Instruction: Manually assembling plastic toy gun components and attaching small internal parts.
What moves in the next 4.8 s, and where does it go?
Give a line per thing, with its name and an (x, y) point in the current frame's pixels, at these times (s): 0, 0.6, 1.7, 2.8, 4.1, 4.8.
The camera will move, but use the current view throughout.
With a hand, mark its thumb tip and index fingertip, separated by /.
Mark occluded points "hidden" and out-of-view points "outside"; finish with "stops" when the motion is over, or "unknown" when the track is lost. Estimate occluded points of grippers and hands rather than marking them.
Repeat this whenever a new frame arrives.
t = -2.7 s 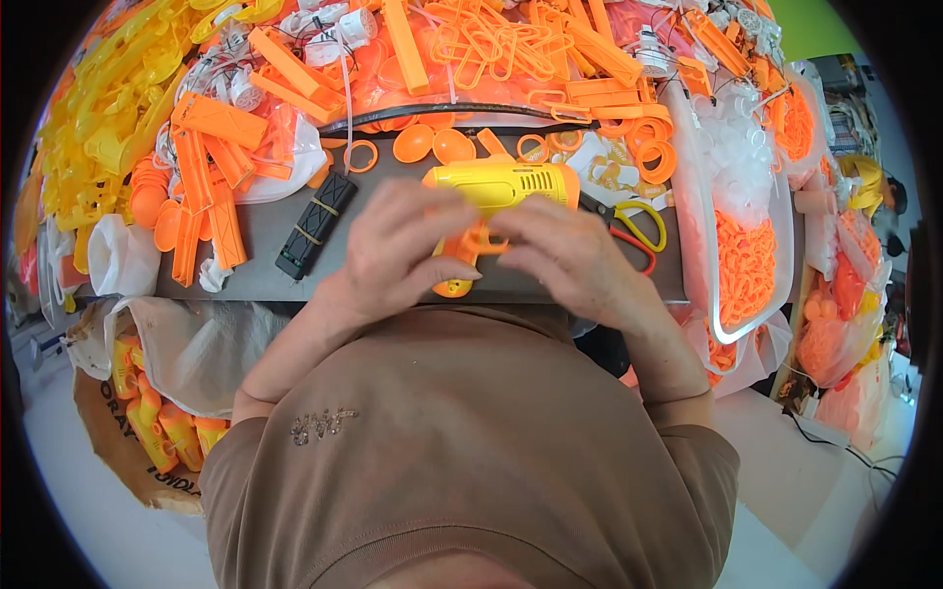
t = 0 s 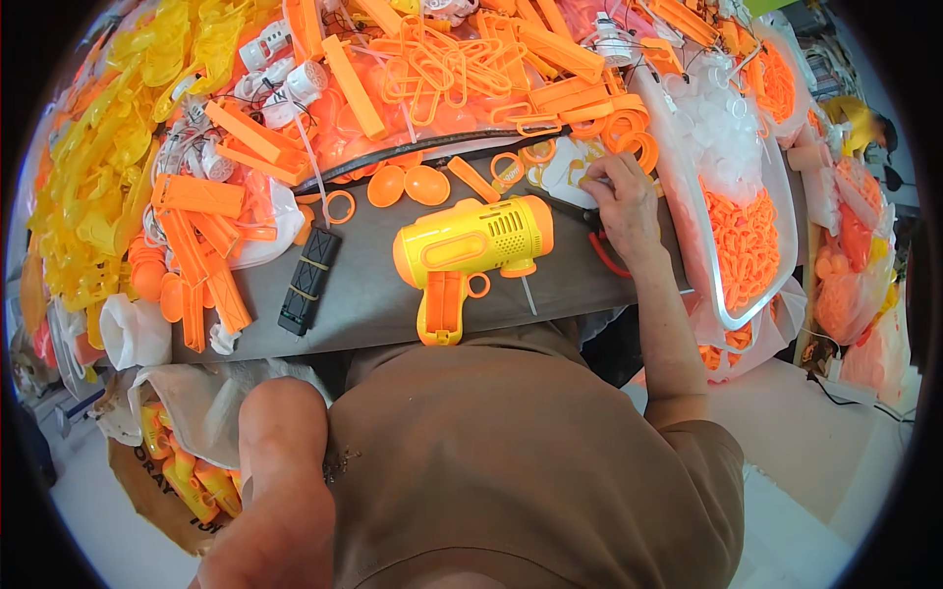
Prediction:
assembled yellow toy bubble gun: (469, 247) (469, 247) (460, 247) (455, 244) (467, 248) (452, 261)
orange oval trim ring: (523, 116) (523, 116) (523, 116) (523, 116) (526, 122) (463, 250)
yellow Bubble label plate: (584, 171) (575, 156) (511, 231) (455, 247) hidden hidden
right hand: (592, 183)/(597, 172) (603, 149)/(596, 136) (529, 239)/(521, 205) (496, 272)/(476, 232) (537, 153)/(532, 136) (471, 247)/(464, 237)

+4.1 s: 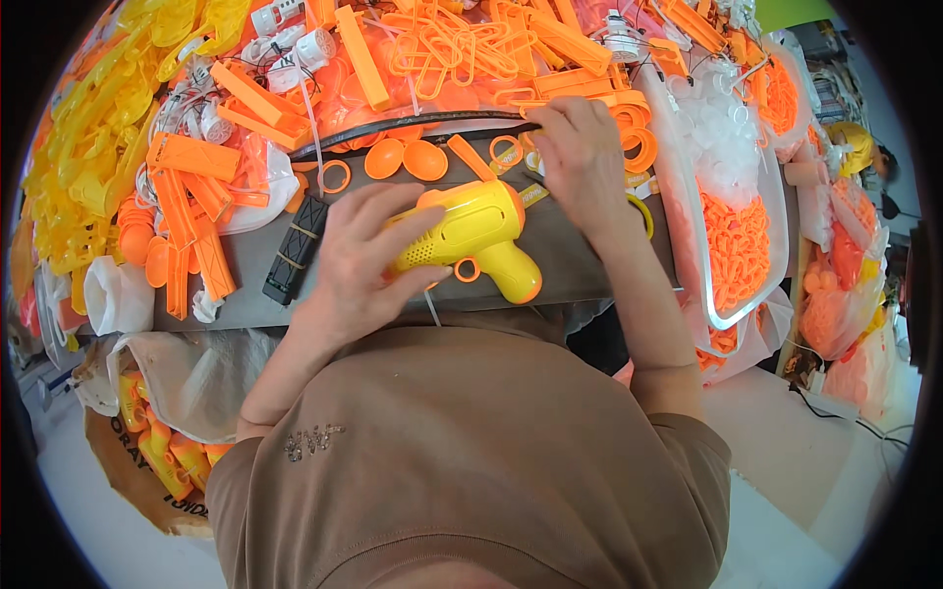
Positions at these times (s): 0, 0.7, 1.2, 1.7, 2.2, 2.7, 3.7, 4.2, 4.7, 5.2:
assembled yellow toy bubble gun: (466, 225) (447, 238) (450, 231) stops
orange oval trim ring: (533, 106) (460, 227) (450, 237) (458, 226) stops
yellow Bubble label plate: hidden hidden hidden hidden (588, 165) (552, 165) (503, 189) (461, 227) stops
left hand: (431, 264)/(431, 204) (432, 266)/(426, 213) (427, 274)/(447, 230) (418, 269)/(431, 224) (416, 269)/(420, 214) (445, 204)/(448, 158) (422, 195)/(422, 172) (422, 270)/(436, 237) stops
right hand: (542, 138)/(539, 120) (469, 225)/(462, 214) (474, 229)/(468, 224) (544, 177)/(548, 159) (593, 167)/(605, 157) (585, 149)/(583, 140) (524, 207)/(529, 179) (491, 234)/(475, 193) (488, 236)/(480, 192) (483, 216)/(481, 196)

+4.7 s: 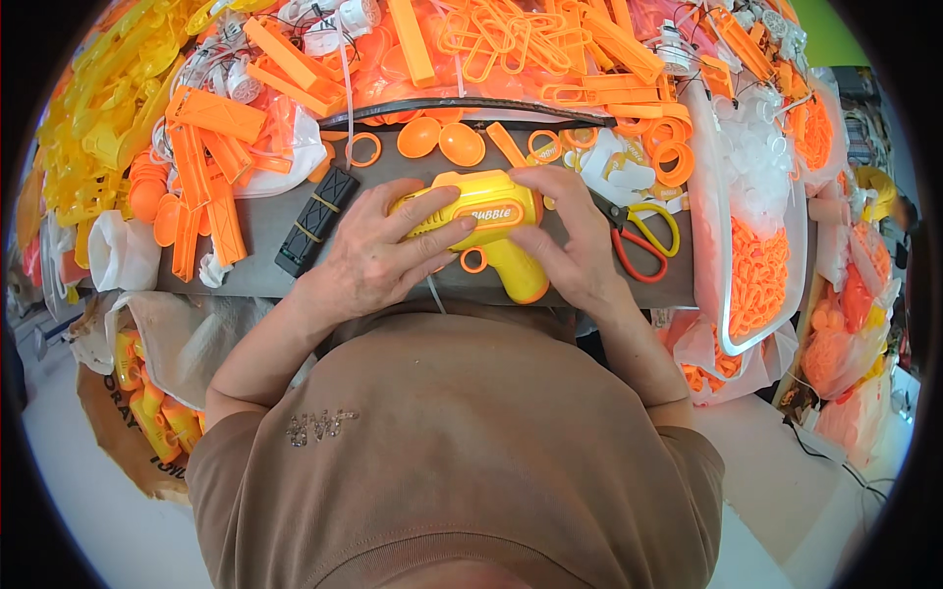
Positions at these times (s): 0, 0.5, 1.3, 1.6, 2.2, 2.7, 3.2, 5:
assembled yellow toy bubble gun: (480, 216) (480, 218) (406, 264) (85, 382) hidden hidden hidden hidden
orange oval trim ring: (489, 215) (489, 216) (412, 305) hidden hidden hidden hidden hidden
yellow Bubble label plate: (494, 215) (490, 216) (414, 302) hidden hidden hidden hidden hidden
left hand: (442, 259)/(470, 221) (443, 259)/(471, 228) (392, 325)/(380, 196) (95, 420)/(60, 367) (99, 160)/(90, 140) unknown
right hand: (517, 230)/(516, 185) (514, 209)/(515, 189) (455, 308)/(445, 159) (474, 270)/(448, 166) (494, 228)/(483, 176) (495, 258)/(493, 212) (492, 247)/(493, 207) (478, 247)/(478, 208)

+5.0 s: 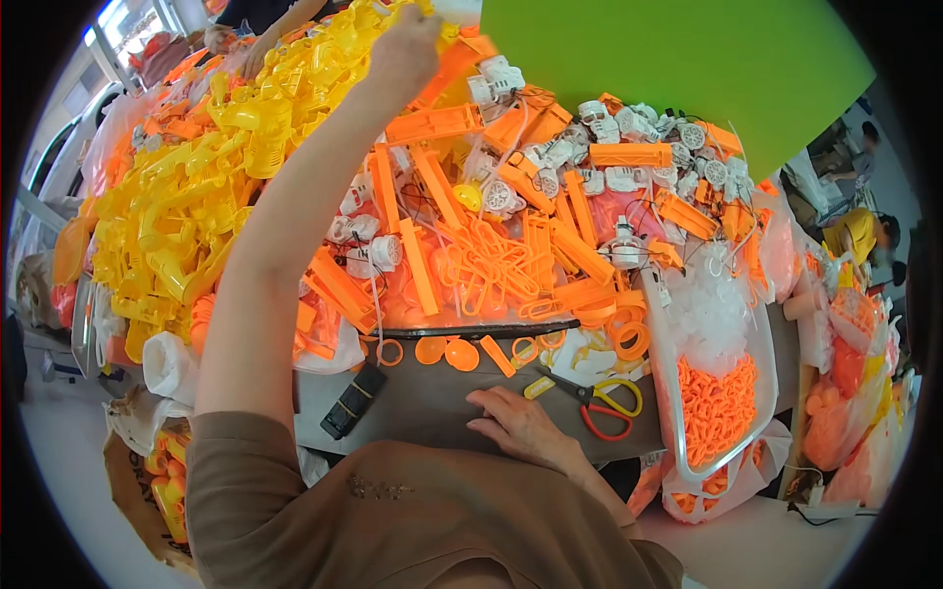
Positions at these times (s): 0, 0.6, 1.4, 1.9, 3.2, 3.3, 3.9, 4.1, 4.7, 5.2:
yellow gun shell half: (439, 29) (452, 84) (509, 340) (479, 408) (470, 386) stops
white motor unit with tube: hidden hidden hidden hidden (482, 339) (478, 352) (431, 254) (428, 225) (438, 197) (445, 235)
orange wired battery holder: hidden hidden hidden hidden (587, 189) (579, 213) (530, 213) (524, 207) (535, 341) (535, 341)
left hand: (426, 46)/(443, 25) (382, 68)/(403, 40) (438, 361)/(443, 327) (450, 439)/(455, 398) (488, 298)/(451, 194) (487, 319)/(440, 198) (420, 301)/(438, 250) (418, 247)/(457, 239) (428, 205)/(457, 210) (430, 239)/(453, 243)
right hand: (474, 426)/(474, 398) (474, 432)/(474, 405) (551, 392)/(588, 340) (506, 390)/(523, 365) (624, 177)/(630, 165) (607, 187)/(616, 174) (539, 208)/(549, 195) (533, 206)/(543, 190) (491, 286)/(502, 264) (491, 321)/(481, 314)

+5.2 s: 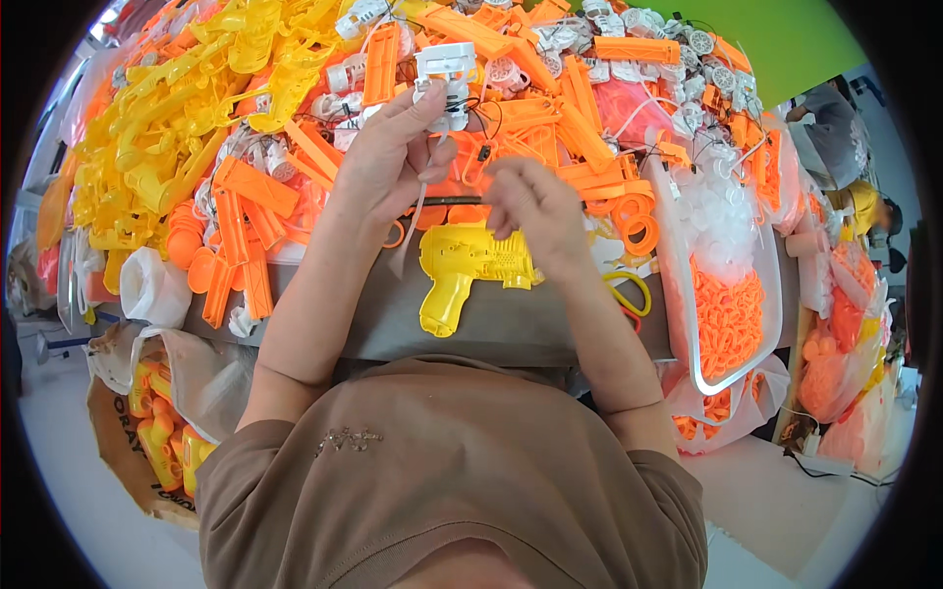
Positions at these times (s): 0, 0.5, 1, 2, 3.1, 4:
yellow gun shell half: (469, 261) (463, 266) (481, 279) (476, 296) (481, 272) (481, 272)
white motor unit with tube: (445, 82) (488, 205) (490, 221) (517, 233) (507, 238) (543, 263)
left hand: (429, 83)/(453, 93) (484, 224)/(483, 220) (488, 236)/(491, 234) (512, 243)/(510, 231) (500, 257)/(495, 240) (484, 344)/(532, 306)
right hand: (494, 178)/(481, 177) (500, 260)/(511, 264) (507, 256)/(511, 261) (507, 258)/(514, 242) (533, 266)/(532, 245) (548, 278)/(556, 237)

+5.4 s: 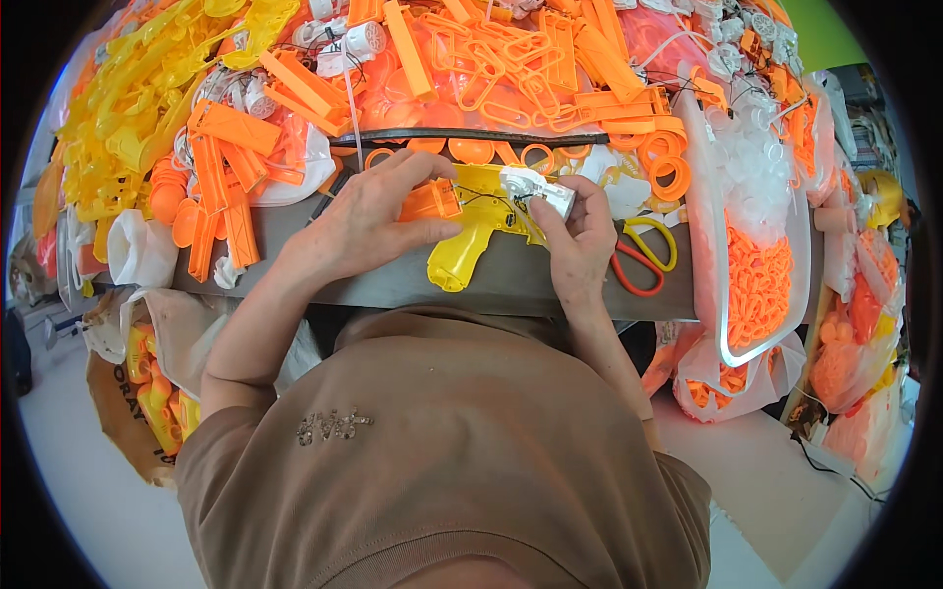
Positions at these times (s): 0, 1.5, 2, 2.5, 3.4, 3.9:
yellow gun shell half: (479, 211) (479, 211) (502, 200) (502, 193) (483, 188) (476, 196)
white motor unit with tube: (536, 193) (548, 204) (545, 215) (542, 213) (534, 185) (513, 203)
orange wired battery holder: (424, 203) (436, 221) (447, 249) (469, 201) (452, 228) (442, 245)
left hand: (441, 222)/(452, 168) (457, 172)/(464, 159) (488, 185)/(490, 163) (471, 192)/(486, 158) (507, 207)/(500, 178) (491, 217)/(507, 171)
right hand: (537, 203)/(558, 179) (558, 217)/(573, 192) (554, 230)/(574, 203) (552, 226)/(568, 199) (549, 179)/(542, 163) (505, 204)/(507, 175)

